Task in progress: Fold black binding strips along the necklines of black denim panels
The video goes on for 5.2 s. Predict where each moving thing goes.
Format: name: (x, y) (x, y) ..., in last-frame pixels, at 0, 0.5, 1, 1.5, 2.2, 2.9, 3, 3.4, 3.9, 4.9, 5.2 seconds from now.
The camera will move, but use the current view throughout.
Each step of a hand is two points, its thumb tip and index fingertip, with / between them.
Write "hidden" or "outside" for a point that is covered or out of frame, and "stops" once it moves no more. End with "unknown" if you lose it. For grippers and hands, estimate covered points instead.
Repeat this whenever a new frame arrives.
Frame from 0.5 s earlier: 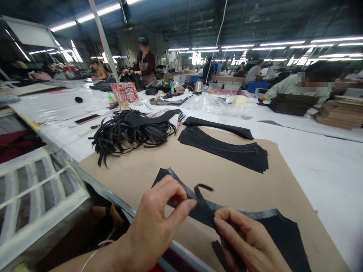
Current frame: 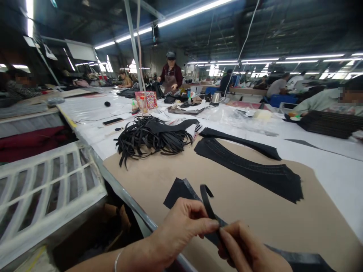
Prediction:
black denim neckline panel: (233, 246) (233, 246) (233, 246) (233, 246) (233, 246) (258, 236) (257, 236) (256, 236) (254, 236) (278, 250) (291, 255)
black binding strip: (259, 244) (270, 234) (279, 226) (266, 253) (241, 237) (240, 236) (240, 236) (239, 236) (238, 235) (250, 241) (251, 242)
black binding strip: (208, 204) (153, 143) hidden hidden hidden hidden hidden hidden hidden hidden hidden
left hand: (222, 225)/(214, 232) (157, 142)/(153, 147) (197, 163)/(200, 156) (253, 241)/(254, 248) (227, 223)/(229, 227) (227, 222)/(229, 229) (227, 222)/(229, 229) (227, 222)/(228, 229) (226, 222)/(228, 229) (241, 243)/(248, 247) (237, 245)/(253, 250)

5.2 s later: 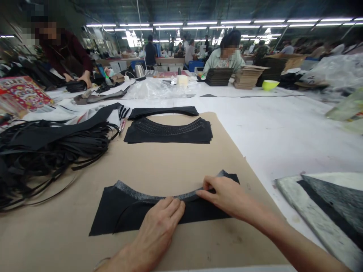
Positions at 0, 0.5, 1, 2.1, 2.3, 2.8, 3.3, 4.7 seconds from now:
black denim neckline panel: (187, 211) (167, 212) (165, 211) (164, 212) (164, 212) (163, 212) (174, 212) (172, 215)
black binding strip: (183, 200) (175, 202) (173, 202) (172, 203) (173, 202) (172, 202) (175, 201) (172, 204)
left hand: (173, 213)/(186, 206) (175, 214)/(190, 202) (181, 215)/(192, 204) (174, 217)/(195, 201) (174, 217)/(195, 200) (175, 217)/(195, 201) (185, 216)/(195, 200) (138, 200)/(141, 202)
right hand: (197, 190)/(206, 193) (208, 188)/(211, 192) (210, 187)/(217, 185) (221, 180)/(222, 182) (223, 179)/(222, 179) (223, 179)/(224, 178) (222, 179)/(222, 181) (182, 211)/(165, 207)

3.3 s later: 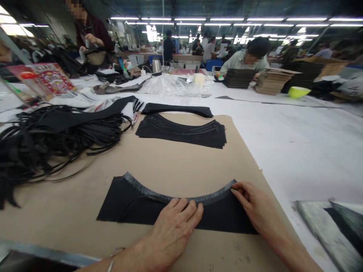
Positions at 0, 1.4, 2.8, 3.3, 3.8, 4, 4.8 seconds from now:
left hand: (190, 221)/(202, 207) (146, 196)/(148, 198) (131, 185)/(133, 183) (131, 183)/(133, 180) (126, 181)/(131, 179) (123, 180)/(130, 178) (126, 181)/(131, 173)
right hand: (235, 190)/(234, 191) (188, 216)/(171, 208) (166, 215)/(149, 201) (167, 214)/(149, 200) (166, 210)/(149, 200) (166, 210)/(149, 200) (162, 208)/(146, 199)

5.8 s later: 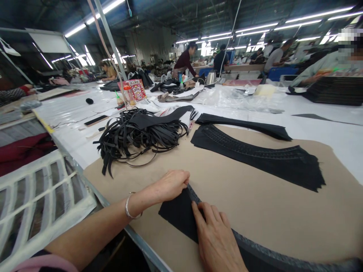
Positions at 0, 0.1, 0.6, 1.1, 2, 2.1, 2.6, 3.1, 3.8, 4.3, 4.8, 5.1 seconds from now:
black denim neckline panel: (250, 257) (250, 257) (247, 255) (247, 254) (248, 254) (246, 254) (239, 253) (240, 250) (240, 249) (236, 245) (237, 249) (237, 260)
black binding strip: (248, 247) (249, 247) (247, 246) (247, 246) (247, 246) (246, 245) (241, 244) (240, 242) (240, 242) (236, 239) (239, 243) (243, 249)
left hand: (184, 184)/(186, 187) (184, 184)/(186, 187) (186, 185)/(186, 186) (183, 182)/(186, 182) (177, 176)/(186, 176) (180, 181)/(192, 178) (183, 187)/(186, 187) (182, 185)/(186, 189) (170, 180)/(182, 186) (169, 189)/(180, 191) (168, 192)/(181, 191) (166, 187)/(179, 191)
right hand: (206, 226)/(194, 203) (206, 226)/(194, 203) (205, 226)/(193, 203) (205, 225)/(193, 203) (202, 212)/(191, 199) (199, 206)/(194, 193) (192, 195)/(192, 195) (195, 201)/(187, 197) (198, 206)/(185, 196) (192, 202)/(181, 186) (188, 202)/(179, 181) (197, 213)/(194, 191)

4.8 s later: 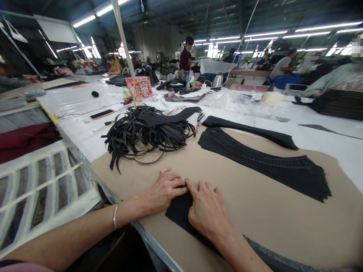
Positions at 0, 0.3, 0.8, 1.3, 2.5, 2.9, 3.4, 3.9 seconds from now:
black denim neckline panel: (250, 254) (249, 264) outside outside outside outside outside outside
black binding strip: (251, 248) (255, 254) (274, 267) (273, 266) (281, 271) (277, 270) outside outside
left hand: (177, 192)/(190, 192) (177, 187)/(189, 192) (200, 207)/(210, 214) (199, 210)/(212, 220) (208, 231)/(230, 231) (234, 247)/(247, 249) (225, 262)/(241, 249) (227, 253)/(243, 258)
right hand: (198, 204)/(188, 181) (208, 215)/(204, 193) (219, 223)/(214, 219) (219, 225)/(217, 226) (262, 259)/(250, 262) (262, 260)/(251, 263) (255, 264)/(244, 264) (244, 261)/(241, 261)

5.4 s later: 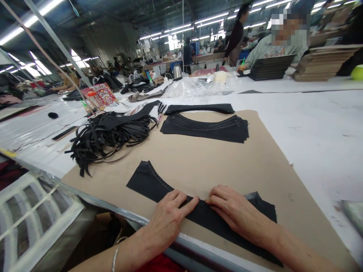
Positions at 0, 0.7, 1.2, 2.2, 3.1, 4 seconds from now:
black denim neckline panel: (203, 215) (203, 217) (197, 214) (197, 219) (191, 211) (190, 209)
left hand: (183, 209)/(198, 199) (182, 218)/(194, 198) (175, 206)/(179, 195) (200, 207)/(212, 213) (205, 217)/(222, 212) (222, 225)/(241, 215)
right hand: (212, 205)/(209, 211) (216, 210)/(209, 214) (215, 209)/(208, 213) (219, 212)/(216, 215) (243, 219)/(241, 225) (263, 225)/(247, 221)

